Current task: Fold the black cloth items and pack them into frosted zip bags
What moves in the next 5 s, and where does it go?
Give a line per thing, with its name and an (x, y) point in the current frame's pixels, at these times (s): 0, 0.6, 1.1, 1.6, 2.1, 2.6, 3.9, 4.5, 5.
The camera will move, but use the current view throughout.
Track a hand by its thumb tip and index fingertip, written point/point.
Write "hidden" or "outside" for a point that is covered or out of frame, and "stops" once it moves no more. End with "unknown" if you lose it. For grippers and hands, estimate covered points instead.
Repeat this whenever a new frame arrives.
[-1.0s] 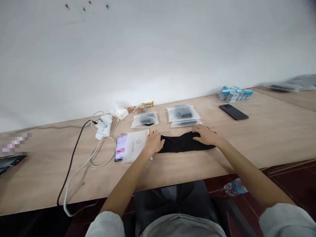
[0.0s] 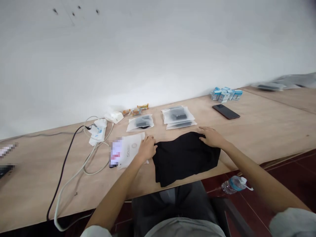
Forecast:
black cloth: (185, 157) (178, 137) (178, 144) (179, 143) (178, 146) (176, 145) (175, 146) (178, 146) (176, 144)
left hand: (156, 144)/(156, 144) (159, 147)/(159, 147) (167, 157)/(167, 153) (171, 156)/(168, 146) (162, 171)/(163, 168) (154, 152)/(153, 151) (153, 143)/(149, 143) (156, 148)/(152, 151) (164, 136)/(163, 136)
right hand: (200, 136)/(197, 132) (188, 144)/(188, 142) (194, 149)/(193, 148) (190, 145)/(188, 137) (199, 162)/(195, 158) (188, 141)/(188, 141) (187, 139)/(185, 136) (194, 139)/(192, 138) (189, 139)/(185, 136)

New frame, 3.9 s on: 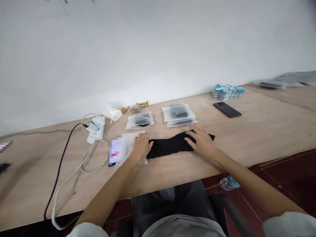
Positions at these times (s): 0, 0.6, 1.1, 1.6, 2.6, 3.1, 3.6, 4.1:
black cloth: (175, 144) (178, 145) (176, 143) (177, 142) (171, 145) (163, 146) (198, 145) (198, 145)
frosted zip bag with round logo: (131, 147) (131, 147) (131, 147) (131, 147) (132, 148) (132, 149) (155, 142) (156, 143)
left hand: (153, 141)/(149, 142) (156, 147)/(151, 149) (164, 134)/(163, 134) (163, 145)/(156, 152) (148, 156)/(148, 151) (144, 155)/(143, 155) (150, 154)/(152, 154) (146, 152)/(147, 152)
right hand: (187, 138)/(186, 134) (195, 138)/(192, 136) (190, 137)/(185, 134) (174, 149)/(169, 145) (172, 148)/(171, 147) (165, 154)/(159, 143) (181, 153)/(175, 148) (160, 150)/(158, 144)

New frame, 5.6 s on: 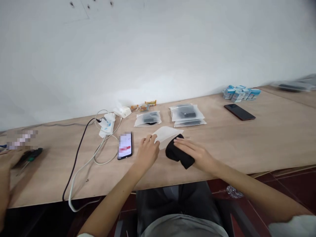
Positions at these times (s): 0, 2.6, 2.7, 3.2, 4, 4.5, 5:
black cloth: (179, 152) (151, 145) (149, 146) (152, 146) (168, 144) (168, 146) (165, 147)
frosted zip bag with round logo: (167, 137) (147, 141) (148, 143) (150, 144) (168, 145) stops
left hand: (156, 146)/(158, 147) (145, 158)/(147, 158) (143, 159)/(144, 159) (147, 160)/(153, 158) (157, 144)/(159, 142) (150, 144)/(151, 144) (150, 146)/(151, 145)
right hand: (186, 151)/(174, 144) (150, 154)/(144, 146) (154, 158)/(147, 149) (170, 156)/(163, 150) (176, 142)/(177, 142) (173, 139)/(173, 140) (161, 143)/(158, 144)

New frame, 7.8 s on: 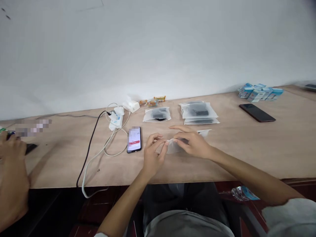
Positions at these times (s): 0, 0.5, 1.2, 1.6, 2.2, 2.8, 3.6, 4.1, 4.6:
black cloth: hidden hidden hidden hidden (179, 141) (185, 129) (199, 140) (212, 129) (208, 125)
frosted zip bag with round logo: (182, 143) (185, 142) (182, 142) (178, 142) (177, 141) (183, 129) (198, 140) (211, 129) (208, 124)
left hand: (168, 144)/(170, 142) (167, 144)/(170, 142) (166, 143)/(168, 142) (165, 144)/(168, 143) (156, 140)/(158, 141) (157, 132)/(160, 132) (181, 142)/(177, 144) (171, 138)/(169, 136) (162, 141)/(162, 139)
right hand: (176, 140)/(171, 142) (174, 142)/(168, 144) (174, 143)/(169, 145) (172, 143)/(167, 143) (183, 137)/(181, 140) (206, 125)/(202, 127) (214, 140)/(212, 143) (196, 137)/(197, 126) (179, 127)/(175, 122)

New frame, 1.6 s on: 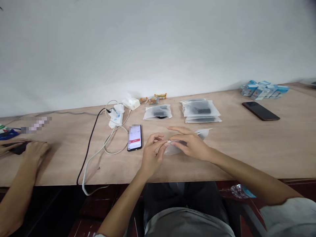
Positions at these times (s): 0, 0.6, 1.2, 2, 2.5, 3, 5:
black cloth: hidden (183, 142) (187, 129) (200, 139) (214, 129) (211, 123) (211, 123)
frosted zip bag with round logo: (182, 143) (180, 142) (186, 129) (199, 139) (213, 128) (211, 122) (211, 122)
frosted zip bag with white label: (158, 112) (158, 112) (158, 112) (158, 112) (158, 112) (158, 112) (172, 141)
black cloth: (160, 113) (160, 113) (160, 113) (160, 113) (160, 113) (160, 113) (172, 138)
left hand: (166, 143)/(170, 142) (157, 139)/(159, 140) (158, 131)/(162, 131) (182, 141)/(179, 143) (172, 136)/(170, 134) (163, 140)/(163, 137) (157, 128)/(158, 132)
right hand: (174, 142)/(168, 142) (185, 136)/(182, 139) (208, 124)/(204, 125) (216, 139)/(213, 142) (197, 135)/(198, 124) (180, 125)/(177, 120) (174, 136)/(174, 133)

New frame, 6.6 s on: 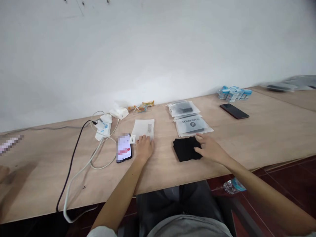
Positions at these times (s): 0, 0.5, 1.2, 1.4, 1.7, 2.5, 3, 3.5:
black cloth: (187, 149) (182, 150) (181, 151) (178, 152) (183, 149) (186, 153) (185, 162) (184, 137)
left hand: (152, 141)/(150, 140) (172, 149)/(172, 145) (155, 152)/(152, 147) (159, 155)/(156, 147) (167, 151)/(162, 146) (168, 161)/(167, 160) (161, 150)/(160, 150) (173, 145)/(167, 143)
right hand: (196, 147)/(195, 147) (195, 144)/(193, 141) (211, 143)/(212, 140) (195, 146)/(193, 141) (205, 146)/(203, 145) (209, 158)/(209, 162) (209, 142)/(205, 141) (193, 149)/(195, 143)

